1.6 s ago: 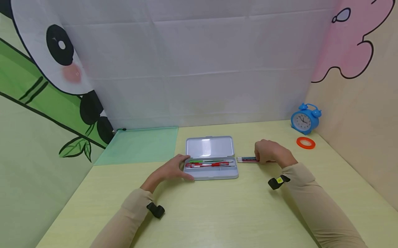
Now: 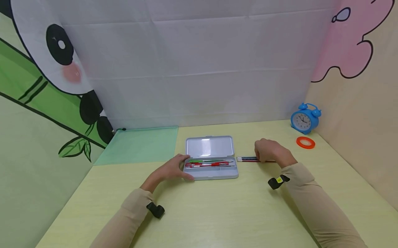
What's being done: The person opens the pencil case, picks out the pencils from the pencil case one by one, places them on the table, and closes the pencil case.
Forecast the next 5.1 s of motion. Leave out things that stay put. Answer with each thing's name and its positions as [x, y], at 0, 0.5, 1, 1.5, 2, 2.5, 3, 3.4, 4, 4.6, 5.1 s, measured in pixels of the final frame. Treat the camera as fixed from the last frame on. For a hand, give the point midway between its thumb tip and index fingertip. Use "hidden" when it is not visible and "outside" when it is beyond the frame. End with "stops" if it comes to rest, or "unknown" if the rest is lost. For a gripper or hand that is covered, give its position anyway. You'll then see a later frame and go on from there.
right hand: [253, 159] [252, 158] [252, 158] [249, 155] [232, 157] [223, 159] [214, 161] [213, 162] [210, 164] [216, 162] [219, 162]

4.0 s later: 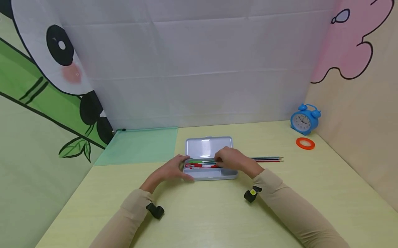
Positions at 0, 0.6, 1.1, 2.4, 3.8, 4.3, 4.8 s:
green striped pencil: [211, 162] [211, 162] [211, 162] [211, 161] [210, 158] [226, 148] [234, 144]
right hand: [210, 165] [216, 163] [219, 163] [217, 161] [219, 157] [228, 150] [234, 149]

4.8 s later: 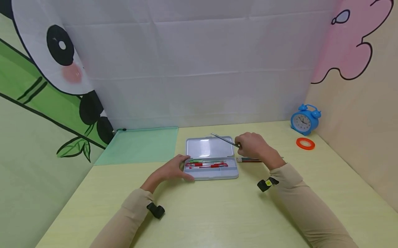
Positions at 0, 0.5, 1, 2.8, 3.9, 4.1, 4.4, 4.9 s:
green striped pencil: [233, 144] [250, 145] [261, 151] [261, 165] stops
right hand: [234, 149] [248, 149] [261, 154] [263, 162] [263, 159] stops

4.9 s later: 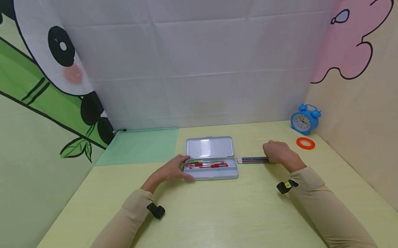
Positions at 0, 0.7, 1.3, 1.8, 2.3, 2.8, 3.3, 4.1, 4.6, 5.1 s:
right hand: [263, 158] [258, 156] [234, 158] [222, 162] [217, 165] [216, 167] [216, 167] [214, 167] [213, 167] [209, 168]

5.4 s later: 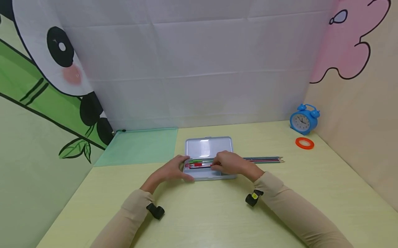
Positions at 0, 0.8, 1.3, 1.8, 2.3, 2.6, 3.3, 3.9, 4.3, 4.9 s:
black pencil: [210, 167] [210, 166] [210, 166] [211, 161] [220, 150] [233, 148] [250, 152] [257, 155] [260, 158] [260, 162]
right hand: [207, 169] [202, 169] [202, 168] [209, 161] [217, 152] [230, 151] [245, 153] [251, 157] [253, 158] [254, 162]

